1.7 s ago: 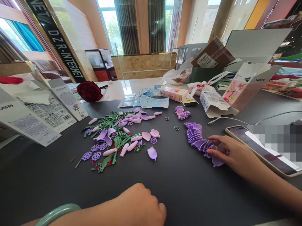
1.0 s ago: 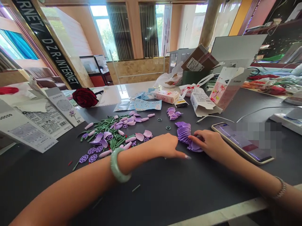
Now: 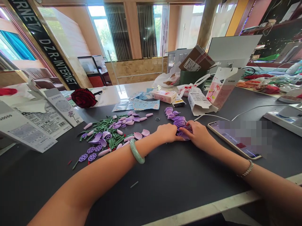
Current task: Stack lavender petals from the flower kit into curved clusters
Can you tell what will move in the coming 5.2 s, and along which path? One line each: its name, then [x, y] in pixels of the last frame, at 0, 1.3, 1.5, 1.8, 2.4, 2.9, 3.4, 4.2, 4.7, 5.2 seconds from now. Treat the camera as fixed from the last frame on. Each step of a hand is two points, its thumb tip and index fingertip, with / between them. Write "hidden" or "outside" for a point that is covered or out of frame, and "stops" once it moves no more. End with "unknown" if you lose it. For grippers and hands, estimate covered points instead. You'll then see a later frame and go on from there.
ruffled lavender petal: hidden hidden [132, 113] [132, 113] [150, 122] [184, 138] hidden hidden hidden hidden
small bunch of lavender petals: hidden hidden hidden hidden hidden hidden hidden [132, 112] [112, 106] [65, 118]
left hand: [187, 140]/[174, 135] [133, 121]/[132, 119] [133, 121]/[132, 119] [132, 117]/[131, 114] [151, 120]/[144, 129] [171, 164]/[160, 166] [136, 124]/[132, 127] [135, 121]/[136, 118] [118, 102]/[118, 101] [67, 106]/[73, 108]
right hand: [180, 128]/[185, 128] [189, 124]/[191, 126] [188, 125]/[191, 127] [188, 125]/[191, 128] [174, 132]/[173, 117] [189, 136]/[187, 140] [190, 135]/[189, 133] [192, 135]/[193, 136] [155, 120]/[155, 119] [131, 119]/[132, 115]

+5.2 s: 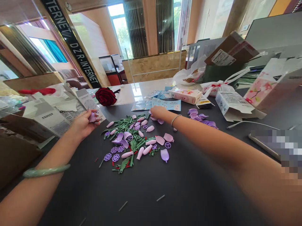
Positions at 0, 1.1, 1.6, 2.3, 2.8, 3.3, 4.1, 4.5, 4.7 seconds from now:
small bunch of lavender petals: [93, 117] hidden hidden hidden hidden hidden [180, 158] [192, 164] [190, 163]
ruffled lavender petal: hidden hidden [143, 117] [163, 197] [148, 162] [170, 194] [195, 163] [193, 161] hidden
left hand: [94, 105]/[99, 107] [112, 219]/[115, 189] [127, 214]/[124, 189] [144, 167]/[140, 159] [145, 150]/[143, 149] [130, 135]/[134, 140] [182, 147]/[179, 152] [191, 145]/[197, 157] [187, 145]/[195, 157]
right hand: [151, 119]/[152, 115] [148, 117]/[149, 112] [148, 117]/[147, 119] [173, 193]/[171, 198] [166, 164]/[160, 168] [192, 198]/[179, 203] [202, 157]/[197, 165] [198, 158]/[191, 162] [197, 156]/[193, 157]

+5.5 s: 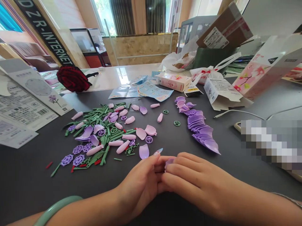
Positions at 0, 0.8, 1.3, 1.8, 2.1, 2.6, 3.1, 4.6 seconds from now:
small bunch of lavender petals: [169, 164] hidden hidden hidden [188, 177] [187, 168] [183, 175] [183, 175]
left hand: [167, 155]/[181, 163] [163, 153]/[178, 166] [164, 154]/[173, 152] [167, 157]/[183, 166] [167, 155]/[187, 181] [196, 224]/[185, 186] [195, 203]/[181, 194] [193, 200]/[182, 190]
right hand: [175, 188]/[165, 189] [170, 186]/[164, 176] [172, 184]/[170, 188] [175, 183]/[169, 185] [176, 181]/[181, 178] [177, 165]/[174, 158] [174, 172]/[173, 168] [178, 166]/[184, 171]

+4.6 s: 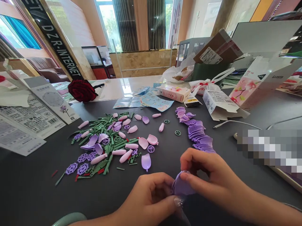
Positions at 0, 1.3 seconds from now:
small bunch of lavender petals: [184, 185] [221, 160]
left hand: [193, 209]/[184, 200] [187, 214]/[183, 203]
right hand: [179, 175]/[185, 181] [223, 157]/[221, 157]

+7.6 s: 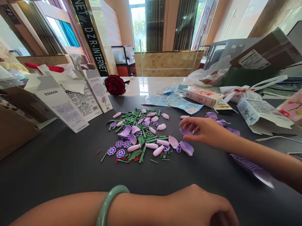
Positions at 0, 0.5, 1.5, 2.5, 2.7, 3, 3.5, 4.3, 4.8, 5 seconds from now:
smooth purple petal: [186, 131] [187, 145] hidden hidden hidden hidden hidden hidden hidden hidden
smooth lavender petal: [187, 148] [187, 148] [187, 148] [187, 148] [187, 148] [187, 148] [187, 148] [184, 147] [190, 138] [212, 117]
pink petal: [173, 142] [173, 142] [174, 134] [189, 148] [189, 148] [189, 148] [189, 148] hidden hidden hidden
pink petal: [161, 127] [161, 127] [161, 127] [161, 127] [161, 127] [161, 127] [186, 136] hidden hidden hidden
right hand: [183, 136]/[178, 129] [186, 150]/[181, 142] [173, 132]/[171, 131] [184, 137]/[185, 140] [172, 128]/[171, 128] [161, 130]/[157, 129] [181, 134]/[180, 138] [180, 150]/[182, 146] [188, 141]/[187, 139] [206, 122]/[206, 121]

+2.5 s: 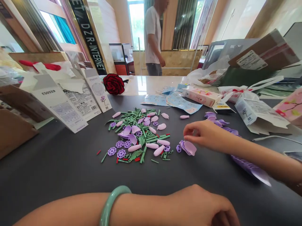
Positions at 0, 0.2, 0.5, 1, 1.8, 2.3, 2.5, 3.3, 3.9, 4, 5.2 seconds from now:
smooth lavender petal: [186, 149] [186, 149] [186, 149] [186, 149] [184, 147] [191, 138] [212, 117] [202, 147] [210, 160] [211, 161] [221, 122]
pink petal: [161, 126] [161, 126] [161, 127] [187, 136] hidden hidden hidden hidden hidden hidden [209, 162]
right hand: [184, 137]/[186, 140] [173, 128]/[172, 129] [162, 130]/[158, 128] [182, 134]/[181, 138] [181, 150]/[182, 146] [189, 141]/[188, 139] [207, 122]/[206, 121] [199, 152]/[193, 147] [205, 169]/[201, 161] [206, 172]/[201, 162] [225, 122]/[218, 120]

